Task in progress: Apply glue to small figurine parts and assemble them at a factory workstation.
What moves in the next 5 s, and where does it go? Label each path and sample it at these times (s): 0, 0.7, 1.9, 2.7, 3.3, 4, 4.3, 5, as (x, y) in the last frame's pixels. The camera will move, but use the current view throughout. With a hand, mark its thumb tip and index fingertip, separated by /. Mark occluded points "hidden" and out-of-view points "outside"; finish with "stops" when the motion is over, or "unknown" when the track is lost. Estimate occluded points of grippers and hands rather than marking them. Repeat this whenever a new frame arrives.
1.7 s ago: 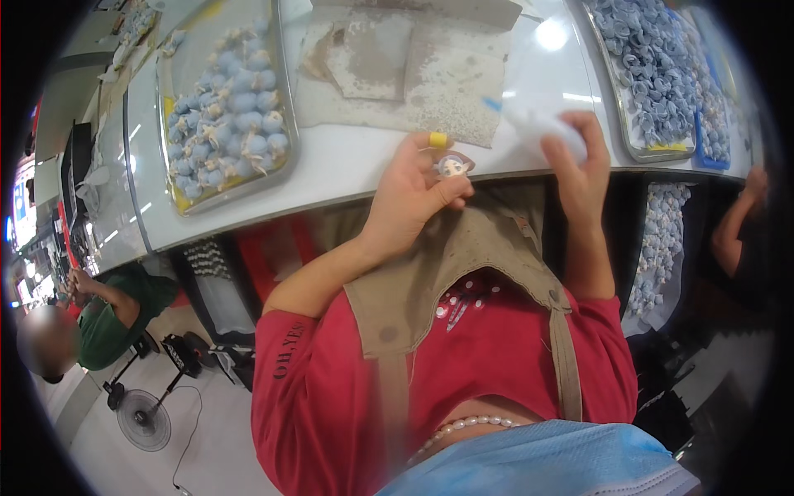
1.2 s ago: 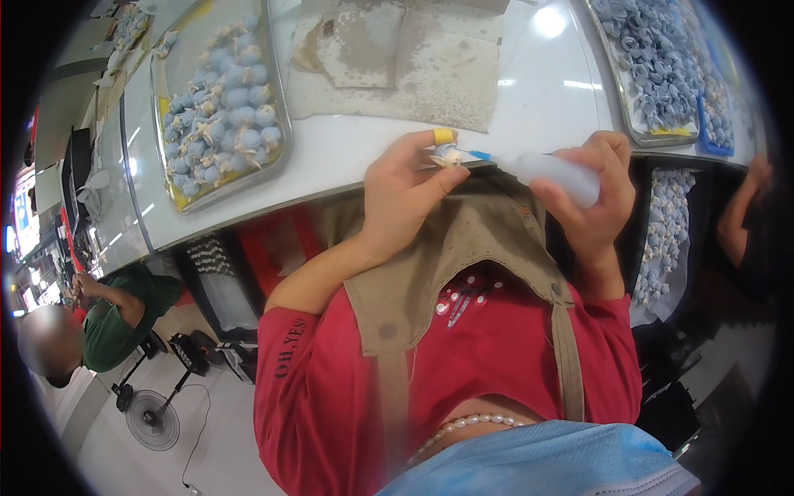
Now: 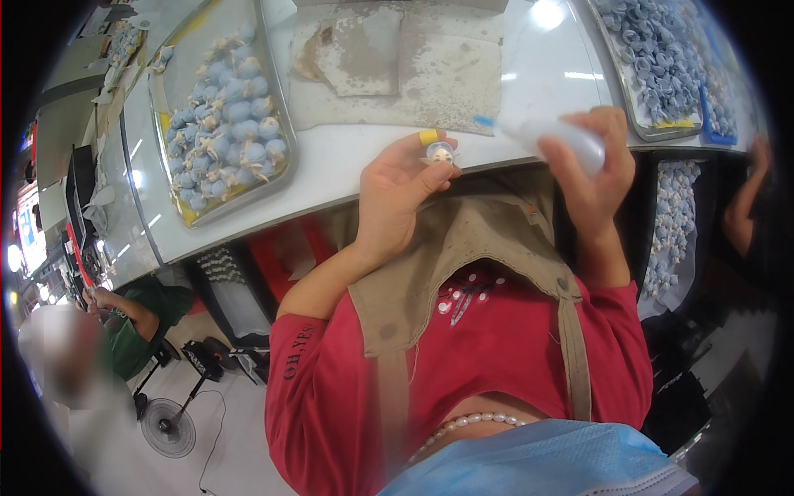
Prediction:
white glue bottle with blue nozzle: (558, 143) (487, 44) stops
small figurine head: (439, 155) (467, 160) (463, 161) (470, 156) (476, 152) (485, 167) (496, 182) (497, 196)
small light blue figurine cap: hidden hidden (465, 161) (470, 153) (476, 149) (486, 164) (496, 182) (497, 196)
left hand: (446, 169)/(441, 136) (454, 157)/(469, 145) (462, 174)/(465, 135) (475, 164)/(476, 134) (478, 163)/(475, 125) (485, 186)/(489, 142) (493, 201)/(499, 162) (491, 209)/(501, 178)
right hand: (535, 143)/(565, 128) (645, 64)/(645, 56) (494, 171)/(489, 145) (493, 171)/(497, 160) (497, 168)/(504, 151) (495, 180)/(490, 116) (503, 197)/(489, 150) (498, 217)/(487, 162)

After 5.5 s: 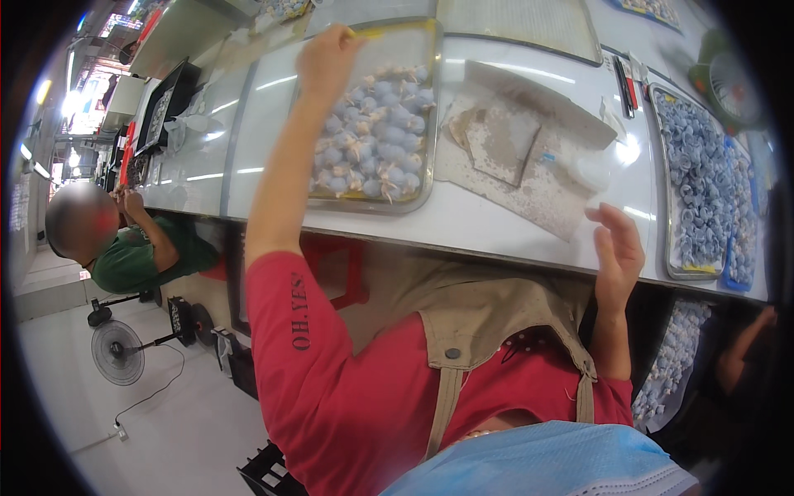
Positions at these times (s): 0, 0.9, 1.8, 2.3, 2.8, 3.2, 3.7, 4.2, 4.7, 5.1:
white glue bottle with blue nozzle: (583, 171) (582, 185) (605, 287) (598, 283) (600, 283) (585, 201) (566, 185) stops
small figurine head: hidden (536, 245) (536, 255) (530, 254) (531, 251) (525, 250) (544, 250) (562, 247) (547, 253) (540, 248)
left hand: (367, 43)/(347, 40) (535, 239)/(539, 213) (540, 266)/(540, 240) (534, 268)/(533, 242) (536, 261)/(534, 237) (515, 240)/(527, 238) (541, 249)/(547, 235) (563, 257)/(565, 231) (549, 265)/(551, 235) (541, 259)/(545, 233)
right hand: (596, 232)/(602, 204) (581, 198)/(595, 184) (594, 288)/(619, 277) (585, 282)/(608, 274) (590, 280)/(613, 274) (590, 196)/(595, 195) (684, 189)/(696, 184) (700, 210)/(702, 199) (559, 265)/(566, 252) (554, 265)/(561, 260)

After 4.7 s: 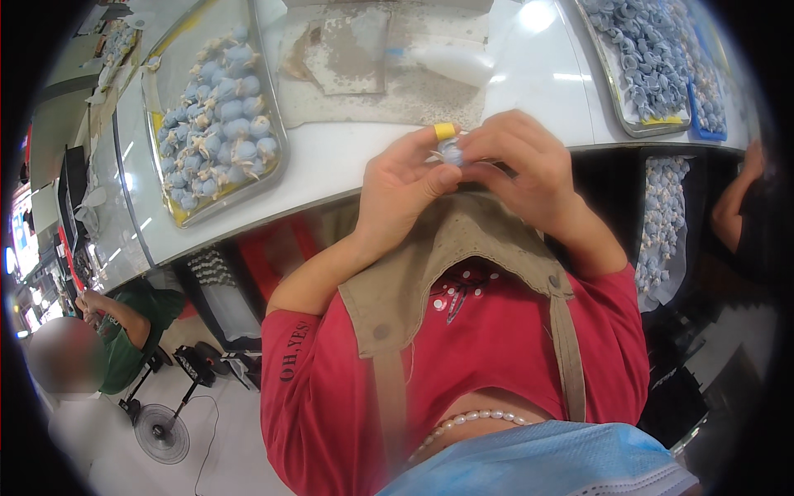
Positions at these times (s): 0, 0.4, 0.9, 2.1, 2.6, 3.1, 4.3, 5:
small figurine head: (449, 154) (433, 151) (448, 148) (446, 149) (450, 153) (463, 162) hidden hidden
small light blue figurine cap: (453, 154) (435, 150) (449, 147) (448, 147) (451, 151) (464, 161) hidden hidden
left hand: (454, 169)/(449, 128) (439, 165)/(437, 130) (451, 160)/(451, 128) (458, 165)/(452, 122) (460, 170)/(452, 122) (466, 176)/(469, 135) (145, 38)/(144, 41) (288, 114)/(296, 72)
right hand: (470, 165)/(469, 146) (461, 167)/(466, 158) (476, 161)/(482, 150) (471, 163)/(473, 138) (477, 166)/(476, 149) (473, 175)/(472, 100) (519, 81)/(504, 60) (471, 80)/(479, 45)

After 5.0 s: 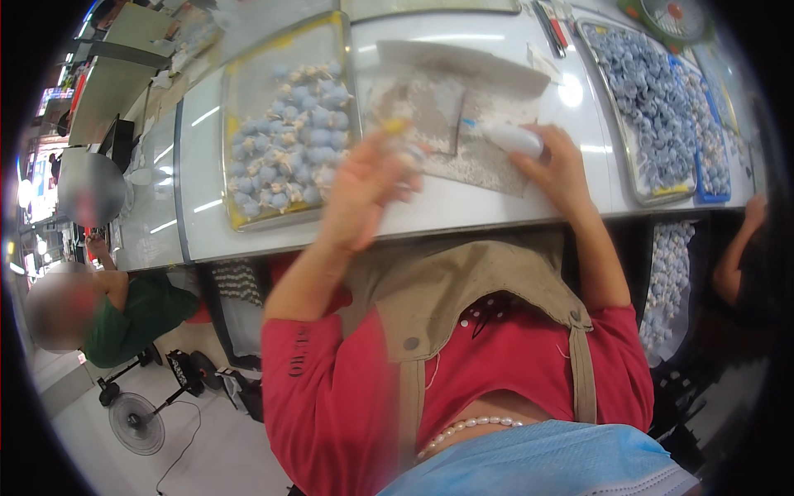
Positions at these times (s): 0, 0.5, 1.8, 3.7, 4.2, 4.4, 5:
white glue bottle with blue nozzle: (511, 138) (574, 211) (558, 224) (507, 123) stops
small figurine head: (408, 154) (490, 208) (479, 214) (520, 188) (491, 195) (491, 198) (514, 216)
small light blue figurine cap: hidden hidden hidden (565, 179) (493, 196) (493, 197) (515, 215)
left hand: (401, 161)/(405, 128) (494, 220)/(491, 192) (477, 217)/(475, 195) (519, 206)/(512, 172) (494, 206)/(493, 174) (494, 207)/(494, 182) (515, 229)/(521, 198)
right hand: (521, 156)/(529, 128) (576, 214)/(581, 200) (550, 224)/(567, 214) (590, 177)/(580, 172) (507, 209)/(511, 194) (512, 211)/(509, 197) (521, 235)/(511, 182)

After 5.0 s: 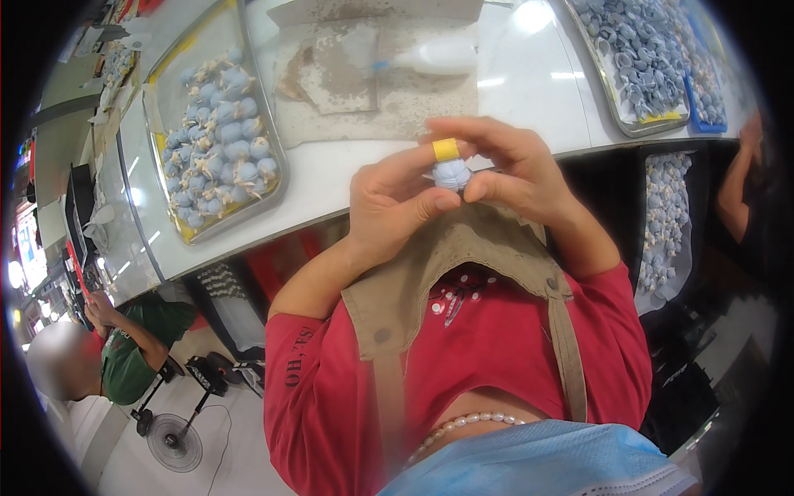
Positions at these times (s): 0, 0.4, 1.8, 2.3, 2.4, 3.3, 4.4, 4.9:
small figurine head: (450, 175) (474, 185) hidden hidden hidden hidden hidden hidden
small light blue figurine cap: (452, 174) (474, 185) hidden hidden hidden hidden hidden hidden
left hand: (453, 194)/(459, 148) (475, 201)/(483, 163) (154, 154)/(135, 137) (133, 114)/(125, 105) (132, 109)/(124, 100) (169, 122)/(148, 98) (204, 250)/(180, 245) (216, 232)/(188, 232)
right hand: (461, 200)/(442, 130) (478, 202)/(464, 157) (160, 95)/(151, 73) (195, 181)/(169, 137) (195, 187)/(166, 148) (221, 146)/(204, 123) (177, 102)/(204, 70) outside

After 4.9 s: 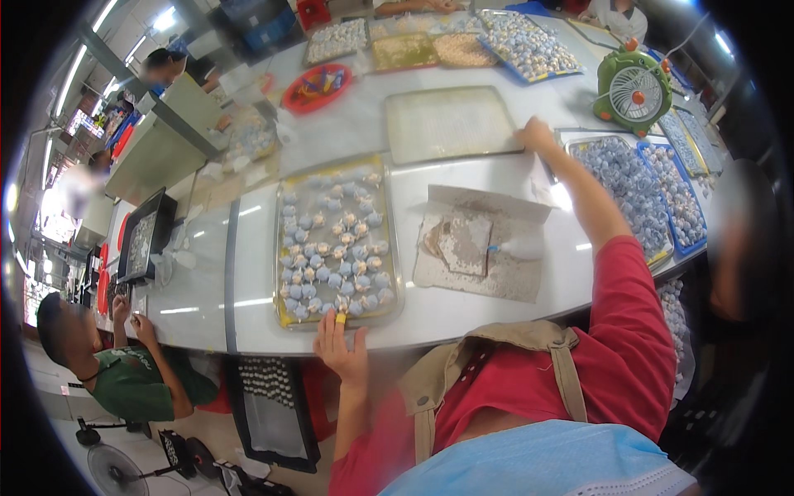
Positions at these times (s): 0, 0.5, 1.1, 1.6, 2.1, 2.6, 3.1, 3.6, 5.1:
empty metal tray: (450, 123) (451, 117) (441, 70) (446, 54) (435, 66) stops
metal tray heaped with figurine heads: (337, 41) (337, 41) (337, 41) (337, 41) (337, 41) (337, 41) (337, 41) (337, 41) (487, 130)
left hand: (362, 327)/(341, 318) (360, 325)/(335, 316) (359, 328)/(328, 319) (359, 327)/(330, 319) (359, 321)/(332, 315) (359, 318)/(333, 312) (358, 322)/(332, 315) (344, 327)/(327, 319) (408, 141)/(410, 143)
right hand: (517, 130)/(528, 132) (514, 132)/(516, 130) (509, 64)/(507, 75) (496, 67)/(492, 72) (481, 69)/(479, 77) (482, 63)/(483, 69) (475, 58)/(480, 62) (447, 37)/(443, 50) (554, 148)/(546, 149)

